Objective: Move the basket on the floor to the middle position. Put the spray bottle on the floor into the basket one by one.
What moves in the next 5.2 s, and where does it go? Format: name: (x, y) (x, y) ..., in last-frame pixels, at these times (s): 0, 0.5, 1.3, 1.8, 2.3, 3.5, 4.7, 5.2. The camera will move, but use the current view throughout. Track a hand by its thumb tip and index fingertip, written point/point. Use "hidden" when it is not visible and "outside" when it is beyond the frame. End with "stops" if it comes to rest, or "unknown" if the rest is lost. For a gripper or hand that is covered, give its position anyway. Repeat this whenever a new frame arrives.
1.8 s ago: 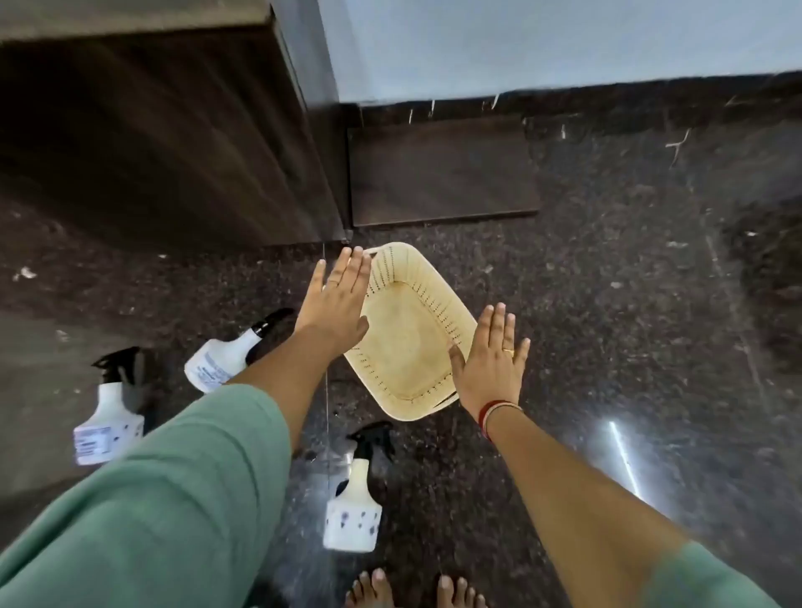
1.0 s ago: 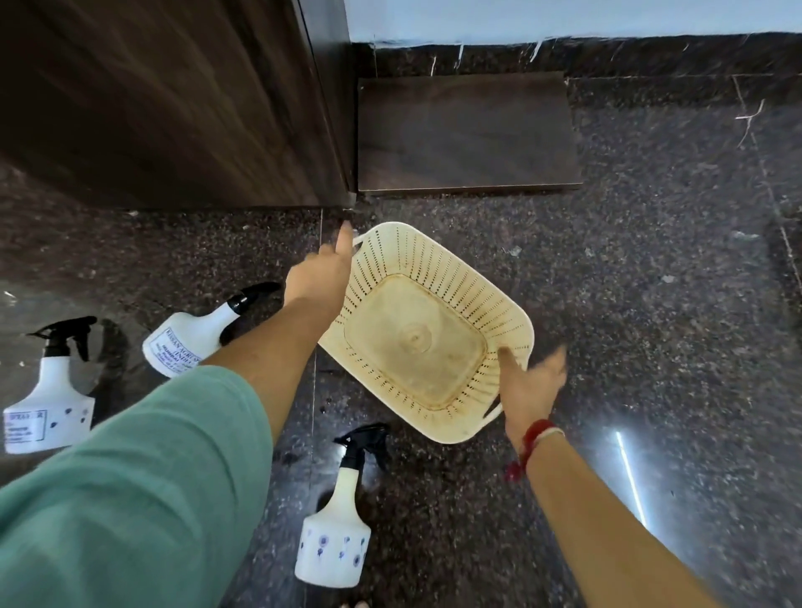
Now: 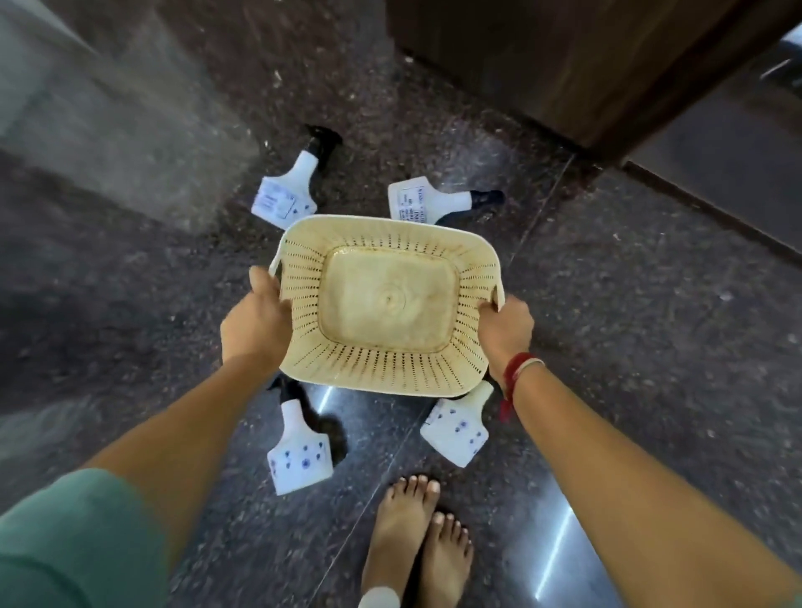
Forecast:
cream plastic basket: (388, 305) (383, 320) stops
white spray bottle with black trigger: (459, 424) (459, 424) (458, 424) (545, 342) (410, 330) (398, 341) stops
white spray bottle with black trigger: (298, 449) (298, 449) (298, 449) (298, 449) (298, 449) (298, 449) (195, 362) (356, 335)
left hand: (283, 294)/(268, 294) (288, 319)/(278, 317) (407, 365)/(400, 311) (420, 372)/(407, 324) (403, 365)/(382, 328) (363, 384)/(349, 361) (220, 364)/(204, 358) (367, 340)/(342, 336)
right hand: (486, 300)/(483, 300) (473, 305)/(478, 305) (457, 389)/(466, 397) (536, 313)/(566, 314) (414, 336)/(409, 313) (420, 299)/(475, 282) (287, 319)/(309, 281) (317, 278)/(333, 277)

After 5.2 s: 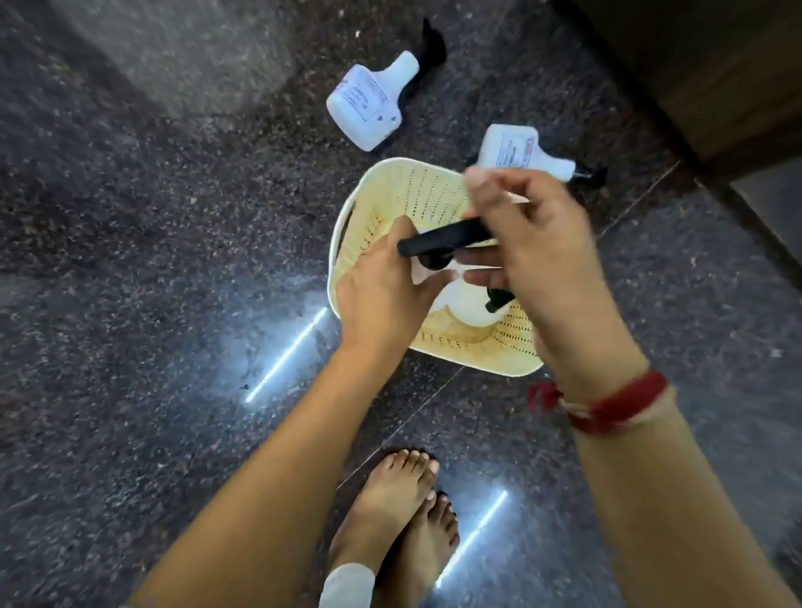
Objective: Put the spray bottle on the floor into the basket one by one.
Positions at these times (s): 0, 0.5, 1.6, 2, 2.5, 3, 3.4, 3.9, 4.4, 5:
white spray bottle with black trigger: (482, 301) (482, 301) (475, 313) (472, 310) (458, 311) stops
white spray bottle with black trigger: (429, 273) (406, 264) (408, 294) (407, 287) (399, 289) stops
white spray bottle with black trigger: (524, 155) (524, 155) (524, 155) (524, 155) (524, 155) (519, 163) (514, 151) (588, 156) (493, 238) (476, 246)
left hand: (447, 281)/(415, 269) (397, 304)/(364, 230) (419, 281)/(403, 279) (440, 290)/(397, 281) (463, 153)/(431, 110) (413, 131)/(393, 83) (431, 124)/(415, 88) outside (529, 235)/(539, 214) (528, 215)/(552, 192)
right hand: (470, 165)/(473, 177) (424, 245)/(446, 216) (493, 298)/(492, 313) (494, 274)/(518, 303) (529, 157)/(563, 144) (552, 152)/(543, 183) (546, 125)/(544, 131) (599, 176)/(633, 102) (496, 238)/(493, 197) (511, 218)/(532, 199)

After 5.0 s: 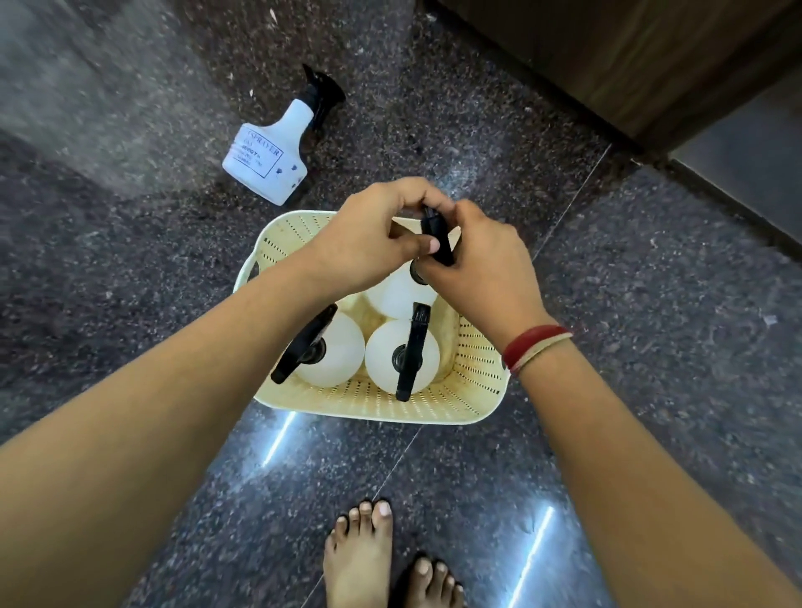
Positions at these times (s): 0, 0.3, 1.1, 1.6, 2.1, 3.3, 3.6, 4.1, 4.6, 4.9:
white spray bottle with black trigger: (272, 153) (272, 153) (272, 153) (272, 153) (277, 156) (355, 180) (360, 233) (338, 268) (326, 279) (330, 276)
left hand: (435, 247)/(454, 217) (367, 318)/(311, 278) (322, 322)/(309, 322) (303, 232)/(265, 239) (272, 180)/(203, 167) (371, 252)/(308, 148) (369, 297)/(317, 202) (313, 331)/(302, 341) (310, 348)/(296, 357) (314, 357)/(298, 359)
right hand: (422, 252)/(441, 227) (438, 249)/(462, 245) (420, 230)/(452, 248) (299, 128)/(344, 98) (257, 161)/(297, 167) (411, 9)/(437, 9) (390, 149)/(387, 117) (351, 233)/(383, 191) (312, 235)/(349, 220) (325, 248)/(358, 234)

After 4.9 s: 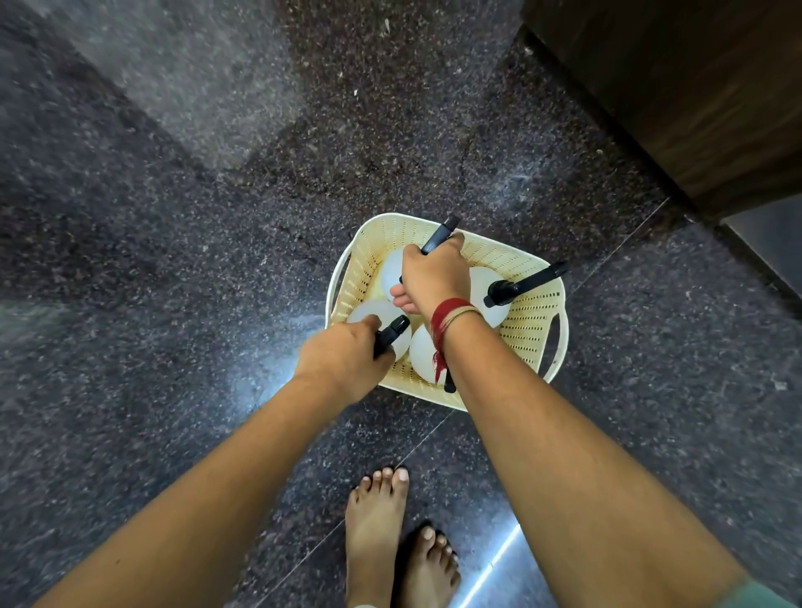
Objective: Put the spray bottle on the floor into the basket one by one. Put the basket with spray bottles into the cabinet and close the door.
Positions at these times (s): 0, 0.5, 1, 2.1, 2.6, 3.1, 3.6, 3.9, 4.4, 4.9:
white spray bottle with black trigger: (430, 355) (430, 355) (439, 350) (457, 354) (447, 337) (452, 352) (445, 347) stops
left hand: (386, 338)/(370, 336) (413, 346)/(353, 331) (424, 360)/(401, 322) (471, 395)/(444, 324) (469, 338)/(449, 339) (415, 340)/(356, 285) (390, 323)/(364, 325) (412, 334)/(362, 319) (371, 265)/(330, 252) (353, 287)/(355, 278)
right hand: (413, 250)/(438, 241) (448, 232)/(492, 229) (447, 328)/(483, 294) (524, 257)/(541, 290) (515, 286)/(511, 291) (564, 261)/(591, 286) (434, 356)/(459, 349) (429, 347)/(461, 350) (550, 311)/(636, 310) (523, 337)/(530, 327)

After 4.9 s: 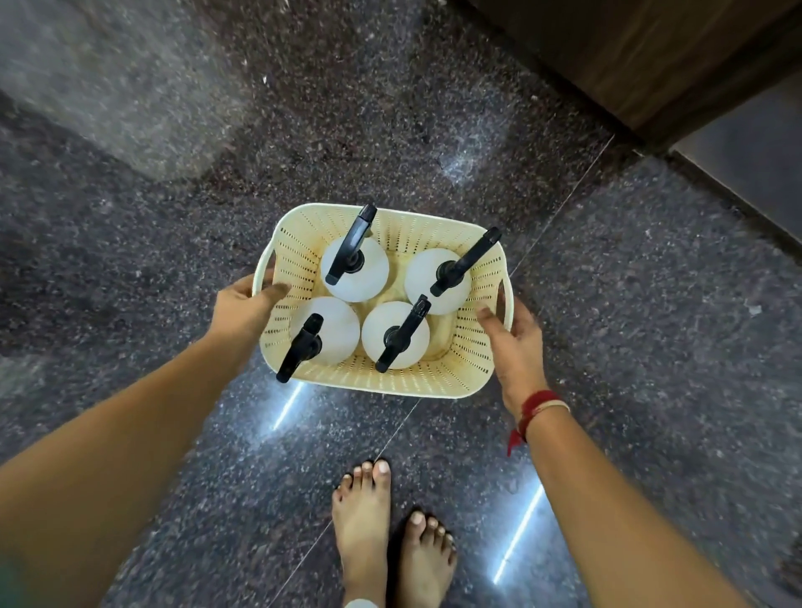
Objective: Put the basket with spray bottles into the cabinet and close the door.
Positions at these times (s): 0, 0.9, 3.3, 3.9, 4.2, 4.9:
cream plastic basket: (383, 301) (534, 282) outside (647, 31) outside outside
dark wooden cabinet door: (620, 56) (620, 56) outside outside outside outside
left hand: (287, 288)/(288, 278) (283, 273)/(288, 271) outside outside outside outside
right hand: (472, 309)/(480, 297) (736, 403)/(703, 369) outside (732, 166)/(745, 132) (758, 108)/(766, 81) (680, 56)/(686, 31)

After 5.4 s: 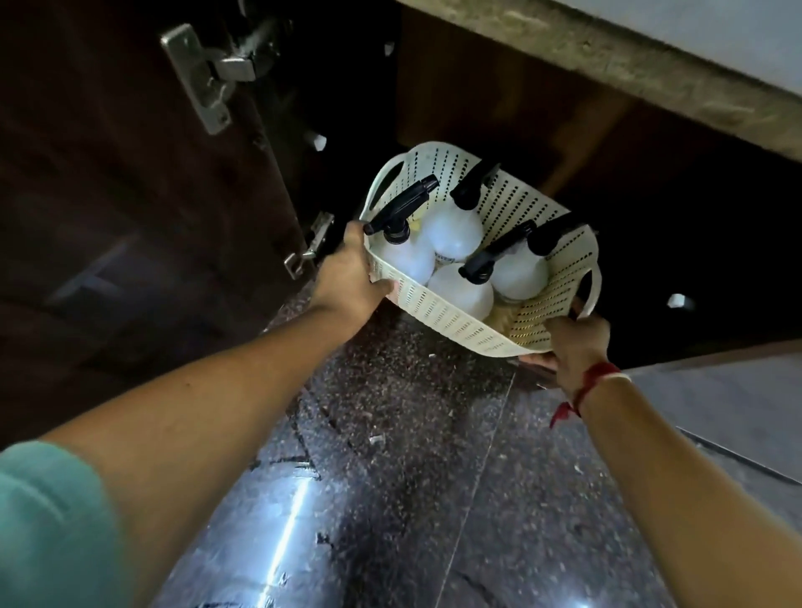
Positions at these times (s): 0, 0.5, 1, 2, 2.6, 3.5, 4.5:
cream plastic basket: (480, 253) (491, 223) (500, 200) (491, 201) (491, 201) (491, 201) hidden
dark wooden cabinet door: (132, 219) (132, 219) (132, 219) (132, 219) (85, 339) (363, 354) (421, 234)
left hand: (392, 284)/(369, 229) (397, 246)/(383, 204) (411, 216)/(404, 179) unknown
right hand: (544, 322)/(544, 305) (560, 272)/(559, 263) (566, 244)/(567, 235) unknown

